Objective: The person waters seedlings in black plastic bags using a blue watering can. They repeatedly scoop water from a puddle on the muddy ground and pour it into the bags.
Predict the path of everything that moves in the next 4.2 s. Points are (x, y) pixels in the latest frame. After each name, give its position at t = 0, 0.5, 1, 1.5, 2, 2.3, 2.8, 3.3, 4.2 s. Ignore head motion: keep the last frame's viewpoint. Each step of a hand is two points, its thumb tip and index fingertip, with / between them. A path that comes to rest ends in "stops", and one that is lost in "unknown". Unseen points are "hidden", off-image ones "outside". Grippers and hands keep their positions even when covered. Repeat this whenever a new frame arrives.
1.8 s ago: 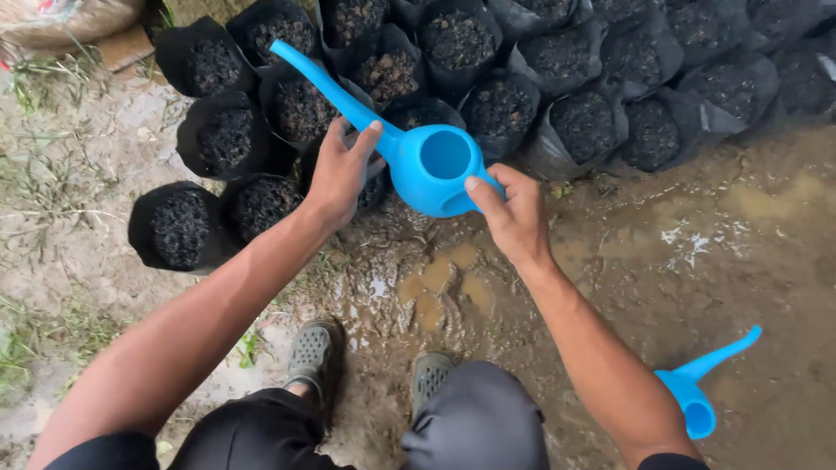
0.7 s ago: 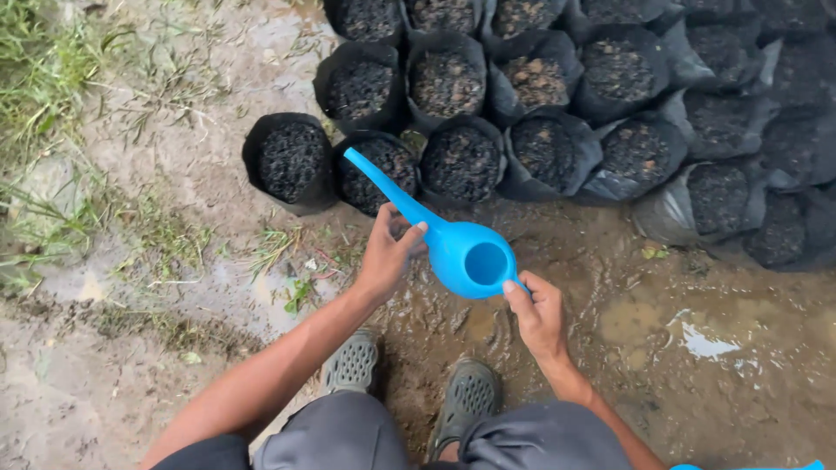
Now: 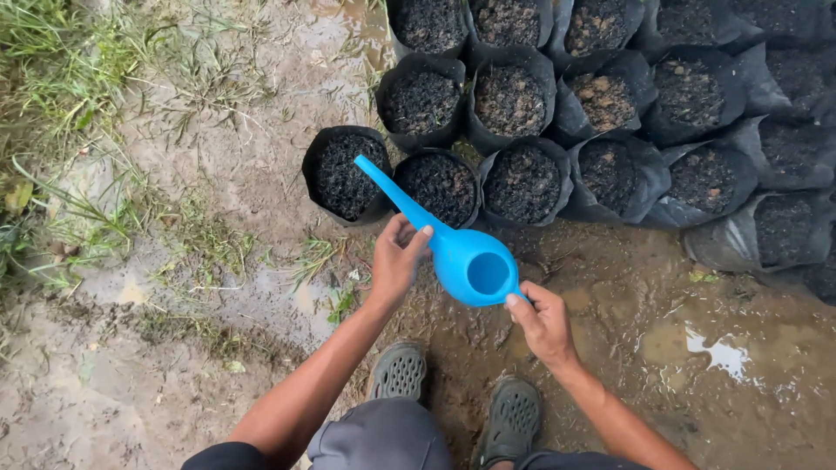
blue watering can: (457, 257) (466, 247) (473, 239) (469, 230) (457, 219) (446, 222) (440, 244) (461, 261) (483, 241)
left hand: (433, 226)/(427, 214) (440, 213)/(433, 202) (444, 204)/(437, 194) (438, 195)/(433, 187) (422, 187)/(417, 180) (410, 195)/(404, 187) (402, 229)/(398, 222) (423, 246)/(413, 231) (450, 217)/(445, 211)
right hand: (510, 297)/(511, 314) (518, 282)/(519, 301) (525, 266)/(526, 288) (525, 252)/(527, 275) (513, 233)/(517, 257) (500, 236)/(509, 260) (493, 258)/(507, 280) (515, 273)/(530, 295) (541, 255)/(553, 282)

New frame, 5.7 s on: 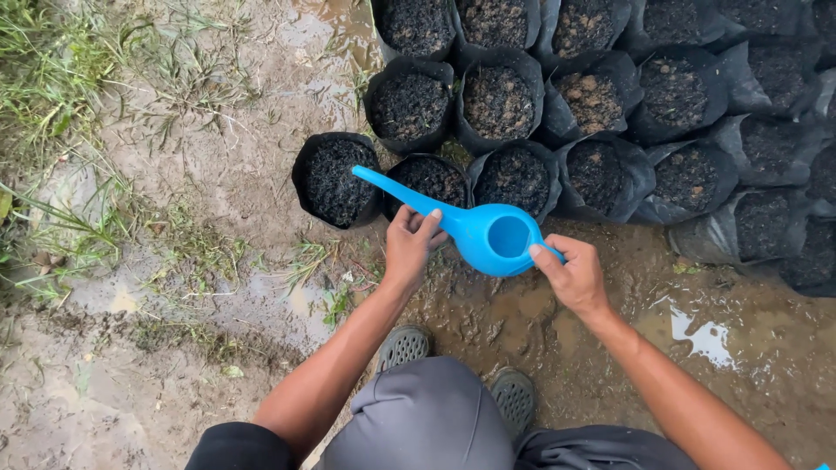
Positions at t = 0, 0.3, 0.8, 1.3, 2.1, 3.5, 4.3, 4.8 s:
blue watering can: (478, 234) (485, 221) (476, 196) (453, 189) (443, 235) (496, 220) (481, 223) (479, 251)
left hand: (440, 214)/(435, 208) (450, 198)/(445, 194) (438, 171)/(435, 168) (410, 170)/(406, 167) (402, 219)/(395, 213) (455, 199)/(449, 196) (437, 206)/(432, 204) (437, 237)/(432, 232)
right hand: (533, 247)/(548, 270) (543, 230)/(556, 258) (531, 205)/(541, 230) (506, 196)/(523, 220) (497, 240)/(518, 262) (553, 224)/(565, 251) (536, 228)/(551, 252) (535, 258)/(553, 283)

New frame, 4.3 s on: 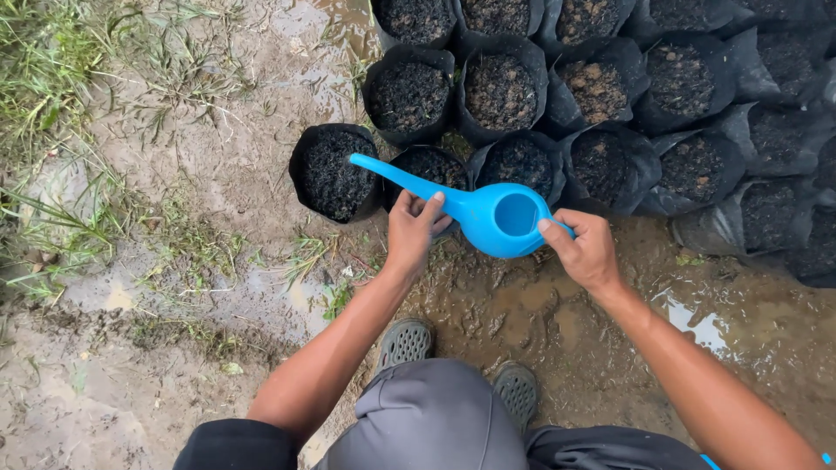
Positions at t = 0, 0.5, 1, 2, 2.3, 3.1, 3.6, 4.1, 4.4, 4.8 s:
blue watering can: (485, 215) (483, 244) (463, 239) (474, 182) (459, 180) (457, 231) (449, 246) (434, 220) (438, 201) (465, 191)
left hand: (440, 198)/(434, 196) (439, 230)/(434, 225) (420, 224)/(410, 215) (427, 161)/(423, 158) (414, 160)/(409, 156) (411, 219)/(405, 212) (404, 232)/(395, 221) (387, 206)/(380, 198) (392, 184)/(389, 177) (420, 167)/(418, 163)
right hand: (541, 221)/(556, 245) (540, 251)/(558, 277) (518, 248)/(539, 270) (529, 186)/(546, 213) (515, 184)/(535, 211) (512, 239)/(535, 263) (503, 252)/(526, 277) (484, 229)/(508, 253) (493, 204)/(513, 234) (519, 196)/(536, 225)

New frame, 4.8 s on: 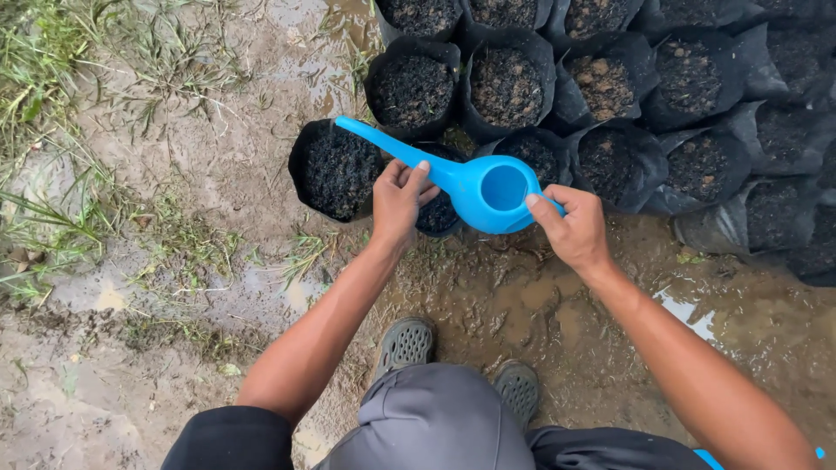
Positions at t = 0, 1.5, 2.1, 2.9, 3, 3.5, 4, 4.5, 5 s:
blue watering can: (473, 189) (469, 250) (475, 206) (488, 243) (484, 247) (467, 247) (472, 217) (502, 187) (585, 198)
left hand: (427, 165)/(424, 160) (422, 234)/(414, 227) (427, 184)/(423, 179) (441, 221)/(438, 218) (437, 227)/(433, 222) (419, 232)/(412, 223) (425, 198)/(420, 193) (452, 152)/(446, 142) (550, 159)/(535, 137)
right hand: (530, 195)/(547, 225) (520, 259)/(542, 284) (532, 216)/(551, 247) (546, 253)/(565, 280) (541, 256)/(562, 287) (520, 258)/(542, 283) (529, 226)/(550, 257) (568, 200)/(575, 235) (652, 213)/(655, 255)

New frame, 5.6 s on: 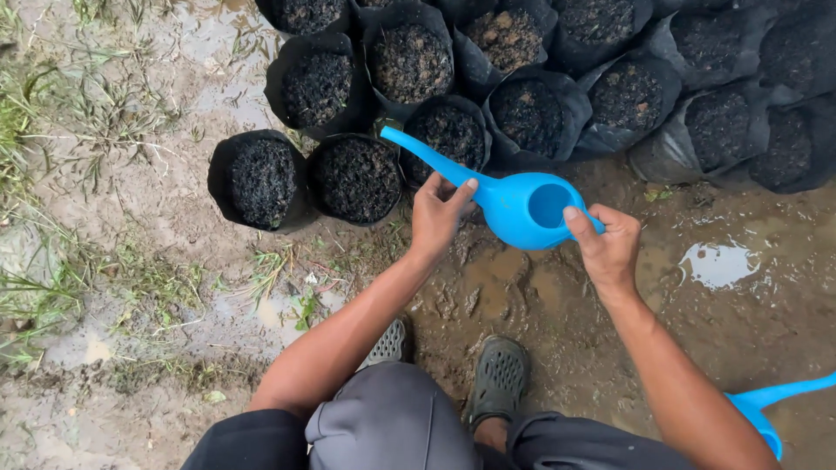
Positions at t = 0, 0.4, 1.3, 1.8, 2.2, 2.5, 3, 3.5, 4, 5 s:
blue watering can: (513, 205) (515, 228) (493, 256) (482, 256) (466, 255) (457, 247) (442, 222) (447, 199) (472, 188) (522, 217)
left hand: (473, 183)/(465, 182) (485, 210)/(471, 205) (463, 242)/(448, 228) (451, 244)/(438, 231) (434, 244)/(423, 232) (424, 237)/(414, 225) (407, 211)/(398, 200) (410, 186)/(404, 175) (435, 169)/(427, 158) (485, 193)/(475, 182)
right hand: (571, 206)/(589, 241) (566, 229)/(588, 259) (535, 260)/(563, 293) (523, 265)/(553, 295) (510, 261)/(540, 291) (501, 252)/(532, 282) (487, 227)/(520, 259) (493, 203)/(526, 238) (518, 190)/(547, 230) (576, 220)/(595, 262)

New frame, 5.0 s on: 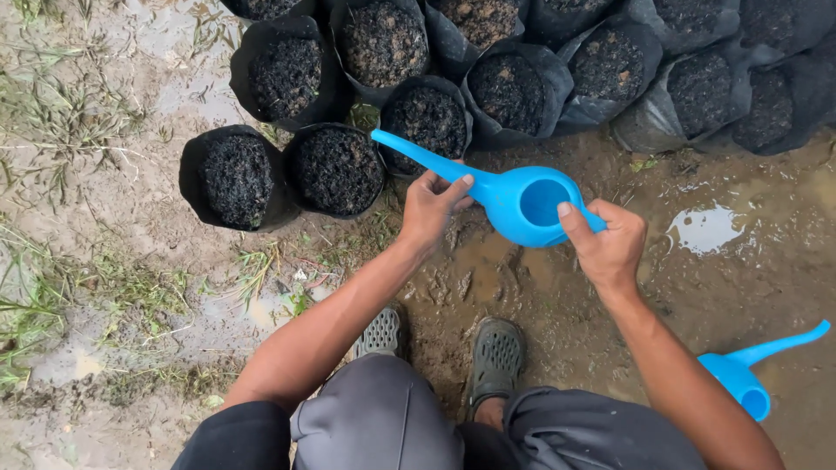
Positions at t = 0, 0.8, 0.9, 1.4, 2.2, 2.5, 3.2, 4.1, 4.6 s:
blue watering can: (511, 201) (500, 245) (498, 247) (496, 231) (486, 185) (483, 200) (480, 249) (470, 200) (470, 169)
left hand: (472, 178)/(462, 167) (463, 225)/(453, 214) (461, 230)/(451, 218) (458, 214)/(448, 202) (447, 162)/(438, 157) (442, 182)/(434, 177) (440, 236)/(429, 227) (427, 187)/(418, 178) (425, 156)/(419, 150)
right hand: (565, 201)/(587, 242) (550, 253)/(575, 287) (548, 256)/(572, 290) (547, 237)/(572, 270) (536, 188)/(564, 227) (532, 205)/(558, 241) (526, 259)/(555, 288) (516, 205)/(550, 239) (515, 165)/(550, 206)

